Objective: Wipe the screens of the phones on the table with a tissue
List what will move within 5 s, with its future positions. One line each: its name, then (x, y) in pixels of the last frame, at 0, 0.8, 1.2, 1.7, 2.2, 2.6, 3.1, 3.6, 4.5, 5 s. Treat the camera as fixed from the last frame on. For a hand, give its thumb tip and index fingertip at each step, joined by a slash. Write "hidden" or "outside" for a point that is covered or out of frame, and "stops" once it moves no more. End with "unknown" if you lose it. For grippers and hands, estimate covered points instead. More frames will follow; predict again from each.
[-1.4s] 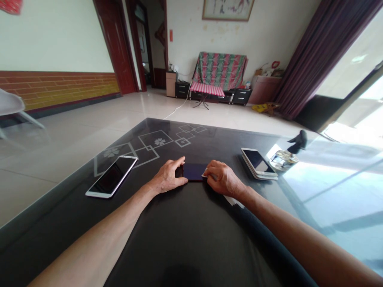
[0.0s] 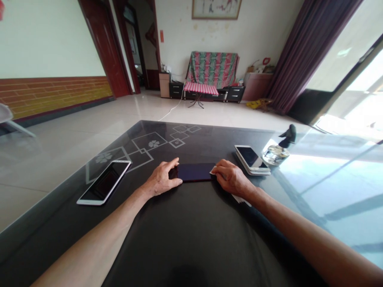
dark smartphone with red edge: (192, 172) (194, 172) (199, 175) (200, 176) (198, 177) (196, 177) (201, 174) stops
white tissue: (234, 194) (228, 188) (226, 187) (214, 183) (216, 190) (210, 184) (204, 184) stops
left hand: (180, 180)/(180, 159) (182, 181)/(183, 159) (193, 190)/(188, 160) (196, 192)/(188, 158) (190, 190)/(189, 160) (191, 191)/(189, 160) (191, 191)/(188, 159) (191, 191)/(188, 159) (186, 186)/(191, 162) (179, 182)/(191, 164)
right hand: (219, 173)/(211, 174) (216, 165)/(210, 164) (214, 164)/(209, 163) (201, 174)/(193, 172) (204, 170)/(197, 170) (201, 175)/(192, 170) (195, 181)/(185, 175) (196, 181)/(187, 175) (198, 184)/(189, 183) (199, 186)/(191, 188)

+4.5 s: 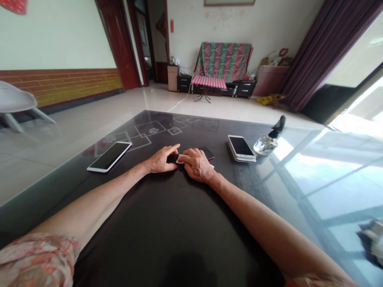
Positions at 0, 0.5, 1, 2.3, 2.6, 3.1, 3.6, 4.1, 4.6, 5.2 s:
white tissue: (194, 164) (193, 165) (195, 166) (196, 166) (196, 165) (196, 164) (196, 165) (200, 163) (212, 164) (197, 168)
left hand: (176, 165)/(182, 145) (170, 161)/(182, 147) (171, 158)/(181, 148) (170, 157)/(182, 146) (170, 156)/(182, 146) (170, 157)/(182, 146) (170, 157)/(182, 146) (170, 157)/(182, 146) (172, 159)/(183, 147) (173, 158)/(182, 146)
right hand: (186, 163)/(179, 162) (186, 164)/(180, 166) (188, 164)/(184, 168) (186, 165)/(182, 166) (187, 164)/(183, 165) (186, 163)/(182, 164) (186, 163)/(182, 164) (189, 160)/(185, 159) (202, 156)/(199, 156) (186, 165)/(181, 164)

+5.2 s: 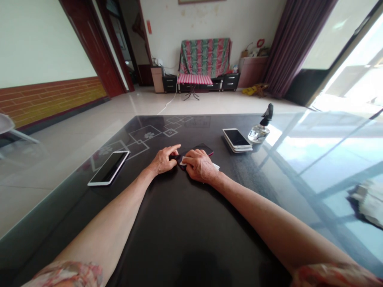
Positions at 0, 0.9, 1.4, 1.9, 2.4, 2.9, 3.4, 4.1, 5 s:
white tissue: (199, 166) (199, 165) (210, 160) (204, 165) (204, 166) (204, 165) (211, 162) (214, 159) (206, 167)
left hand: (174, 160)/(181, 147) (175, 160)/(181, 147) (176, 162)/(183, 146) (185, 168)/(186, 146) stops
right hand: (188, 165)/(184, 165) (187, 163)/(182, 163) (197, 155)/(195, 154) (192, 161)/(187, 161) (191, 161)/(187, 160) (192, 161)/(187, 160) (199, 153)/(195, 153) (203, 152)/(199, 151) (194, 159)/(193, 157)

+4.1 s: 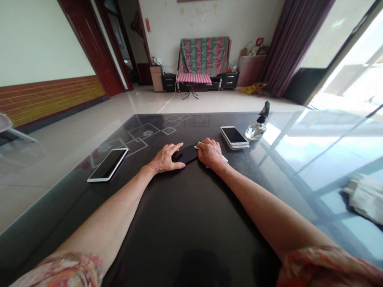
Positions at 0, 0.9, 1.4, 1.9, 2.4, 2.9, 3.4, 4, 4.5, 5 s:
white tissue: (211, 156) (204, 164) (203, 163) (206, 165) (199, 171) (201, 169) (212, 164) stops
left hand: (183, 165)/(184, 144) (183, 166)/(184, 144) (183, 165)/(184, 144) (183, 165)/(183, 143) (182, 164)/(184, 142) (182, 165)/(184, 143) (182, 165)/(183, 143) (176, 162)/(178, 143) (174, 161)/(177, 142) (174, 163)/(175, 143)
right hand: (200, 149)/(197, 148) (192, 156)/(190, 154) (192, 155)/(189, 153) (195, 154)/(190, 153) (188, 160)/(185, 159) (191, 156)/(188, 155) (204, 149)/(201, 148) stops

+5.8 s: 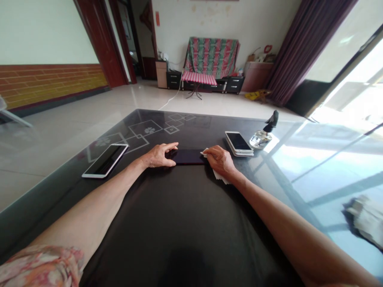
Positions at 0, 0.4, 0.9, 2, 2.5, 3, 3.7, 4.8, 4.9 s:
white tissue: (218, 173) (217, 171) (214, 165) (214, 165) (215, 164) (213, 161) (212, 159) (200, 159) (209, 157)
right hand: (210, 154)/(203, 154) (207, 154)/(201, 154) (205, 152)/(199, 152) (206, 151)/(200, 151) (207, 149)/(201, 149) (201, 151)/(196, 152) (201, 151)/(195, 151) (190, 155)/(183, 153) (195, 152)/(191, 150)

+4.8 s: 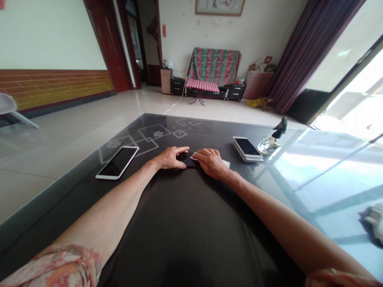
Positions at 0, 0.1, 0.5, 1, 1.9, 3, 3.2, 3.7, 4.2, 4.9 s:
white tissue: (211, 163) (219, 162) (217, 164) (224, 164) (221, 170) (217, 172) (216, 171) (217, 171) (207, 154) (211, 162)
left hand: (186, 167)/(190, 148) (186, 167)/(190, 148) (185, 167)/(189, 147) (185, 167)/(190, 147) (179, 158)/(182, 145) (192, 181)/(192, 147) (191, 176)/(190, 144) (192, 175)/(187, 146) (193, 174)/(188, 145) (193, 174)/(185, 143)
right hand: (200, 159)/(193, 157) (205, 156)/(201, 154) (193, 164)/(187, 159) (212, 157)/(205, 156) (212, 159)/(205, 159) (205, 160)/(198, 160) (204, 159)/(197, 159) (200, 162)/(195, 162) (192, 144)/(189, 146) (193, 153)/(188, 155)

